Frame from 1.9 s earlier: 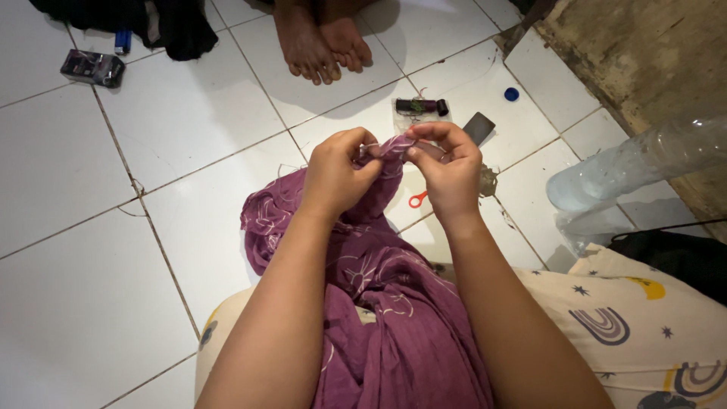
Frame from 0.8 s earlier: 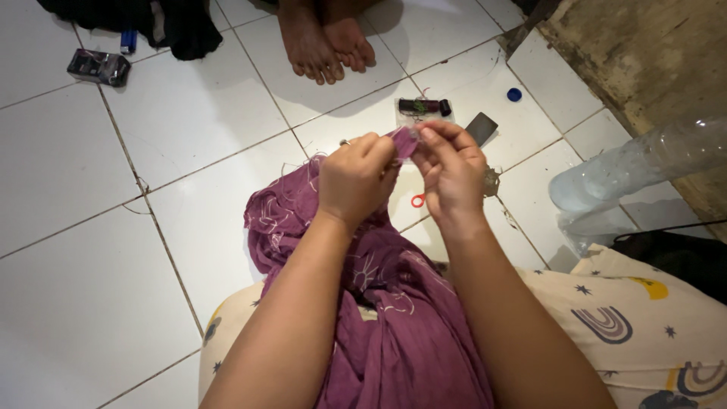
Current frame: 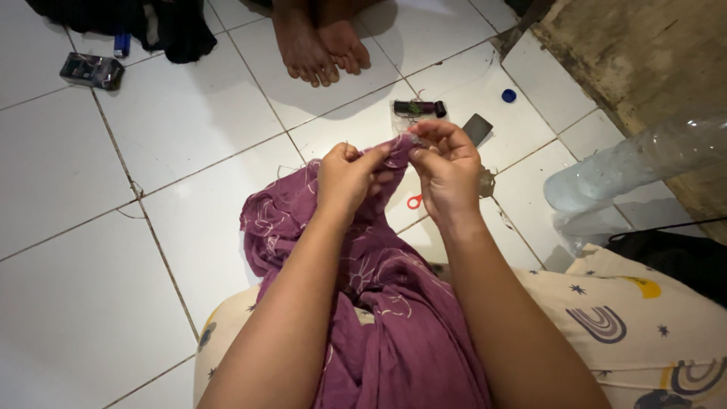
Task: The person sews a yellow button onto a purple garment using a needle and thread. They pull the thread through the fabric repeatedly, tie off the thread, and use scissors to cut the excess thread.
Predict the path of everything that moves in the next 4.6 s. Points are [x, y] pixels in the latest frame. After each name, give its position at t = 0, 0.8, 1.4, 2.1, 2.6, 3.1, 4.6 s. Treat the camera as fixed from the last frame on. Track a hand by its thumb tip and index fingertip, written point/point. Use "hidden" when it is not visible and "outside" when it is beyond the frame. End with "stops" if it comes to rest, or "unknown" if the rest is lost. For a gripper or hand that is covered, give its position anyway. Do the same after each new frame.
purple patterned garment: [361, 270] [362, 262] [363, 260] [368, 257] [371, 251] [373, 244] [370, 255]
needle with thread: hidden [344, 148] [342, 147] [339, 146] [335, 144] [316, 139] [325, 152]
left hand: [378, 145]/[360, 158] [370, 143]/[340, 140] [367, 143]/[332, 135] [366, 141]/[331, 135] [362, 139]/[327, 133] [345, 132]/[308, 127] [353, 143]/[317, 141]
right hand: [416, 149]/[424, 125] [429, 142]/[445, 123] [437, 136]/[450, 118] [427, 129]/[446, 121] [435, 126]/[449, 115] [419, 138]/[436, 116] [425, 137]/[444, 121]

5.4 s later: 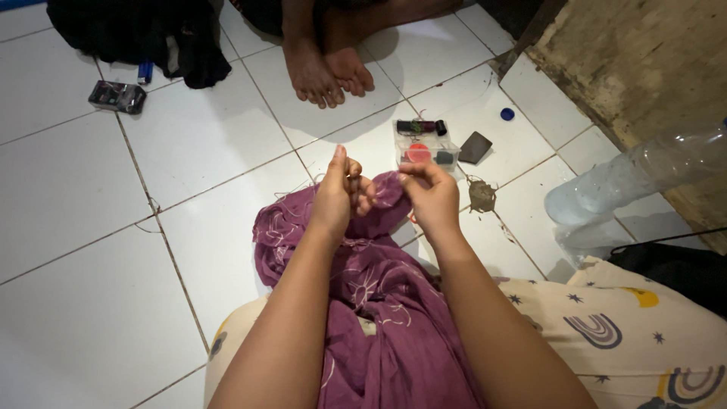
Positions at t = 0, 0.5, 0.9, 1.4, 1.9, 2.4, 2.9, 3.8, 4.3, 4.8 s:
needle with thread: [354, 178] [370, 173] [384, 168] [393, 167] [373, 179] [375, 178] [388, 171] [385, 169] [388, 164] [385, 161]
left hand: [335, 148]/[355, 176] [351, 153]/[377, 187] [375, 165]/[376, 181] [380, 168]/[370, 170] [380, 159]/[367, 154] [381, 160]/[374, 153] [383, 171]/[375, 168] [386, 170]/[378, 168] [387, 168]/[378, 164] [379, 163]/[375, 160]
right hand: [402, 176]/[402, 170] [377, 179]/[375, 170] [404, 163]/[402, 162] [414, 159]/[409, 160] [387, 182]/[387, 184] [372, 206]/[368, 205] [402, 171]/[396, 175] [401, 165]/[395, 169] [405, 161]/[404, 154] [397, 164]/[405, 151]

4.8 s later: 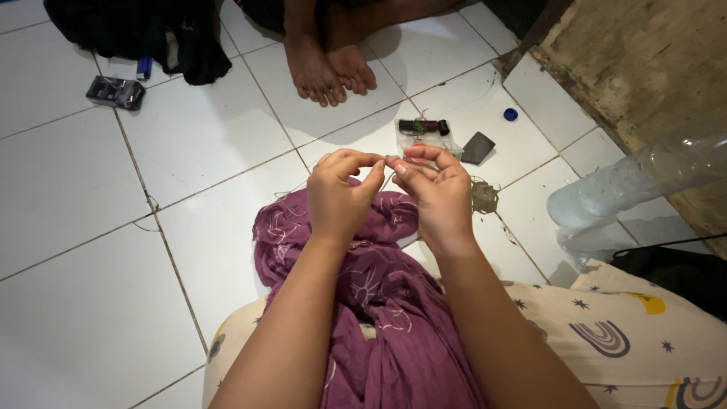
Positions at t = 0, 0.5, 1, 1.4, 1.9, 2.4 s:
right hand: [401, 166]/[409, 153] [396, 169]/[395, 160] [397, 170]/[397, 166] [405, 165]/[402, 163] [413, 160]/[410, 156] [412, 159]/[410, 155]

